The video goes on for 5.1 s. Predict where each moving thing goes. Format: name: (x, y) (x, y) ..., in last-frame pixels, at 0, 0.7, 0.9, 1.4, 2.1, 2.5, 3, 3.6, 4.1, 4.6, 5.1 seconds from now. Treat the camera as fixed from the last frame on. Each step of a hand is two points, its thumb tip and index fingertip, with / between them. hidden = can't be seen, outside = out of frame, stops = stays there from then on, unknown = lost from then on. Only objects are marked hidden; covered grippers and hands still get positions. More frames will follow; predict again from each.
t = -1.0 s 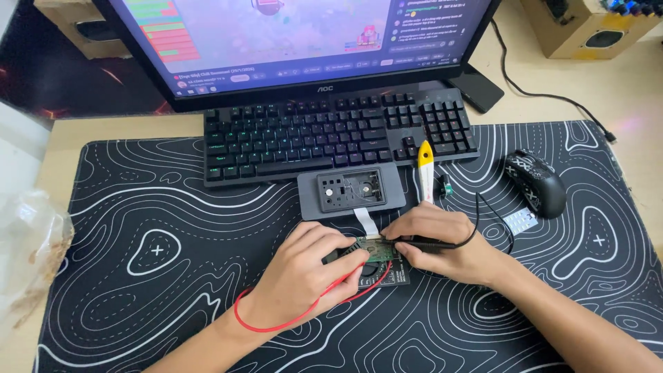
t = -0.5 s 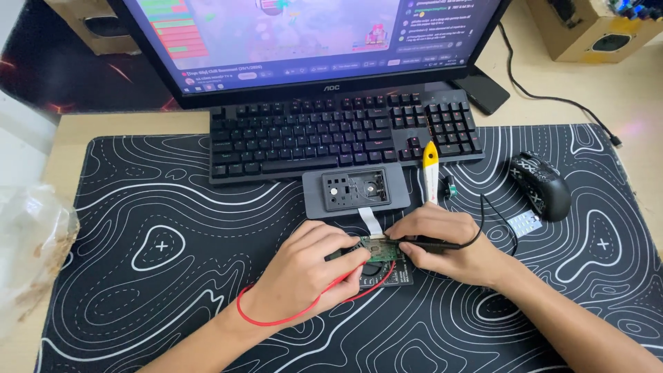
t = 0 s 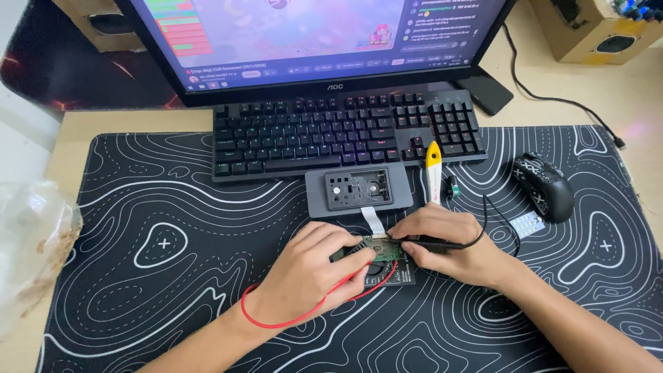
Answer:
red multimeter probe: (343, 281) (343, 281) (342, 279) (344, 280) (343, 280) (343, 281) (340, 277) (343, 280) (343, 280) (316, 265) (334, 263)
black multimeter probe: (428, 243) (428, 243) (428, 243) (427, 244) (429, 243) (428, 243) (428, 243) (428, 243) (427, 244) (438, 240) (437, 227)
left hand: (362, 260)/(366, 258) (360, 259)/(366, 257) (359, 259)/(364, 257) (362, 259)/(366, 258) (362, 259)/(367, 257) (363, 260)/(368, 257) (359, 260)/(364, 258) (363, 260)/(366, 258) (362, 262)/(367, 259) (329, 271)/(323, 245) (354, 266)/(354, 257)

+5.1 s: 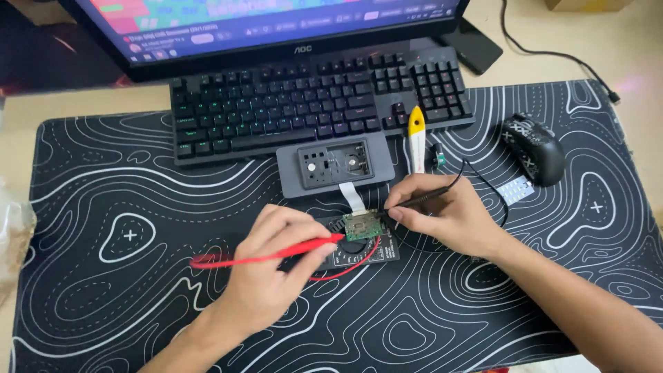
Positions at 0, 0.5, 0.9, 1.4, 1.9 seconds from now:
red multimeter probe: (309, 246) (322, 244) (320, 242) (316, 226) (334, 207)
black multimeter probe: (420, 199) (406, 209) (406, 208) (390, 183) (384, 194)
left hand: (331, 247)/(330, 238) (341, 243)/(341, 238) (340, 240)/(340, 237) (333, 233)/(324, 258) (342, 231)/(289, 265)
right hand: (391, 213)/(387, 210) (382, 221)/(375, 217) (382, 219)/(378, 216) (371, 197)/(398, 228) (420, 205)/(414, 216)

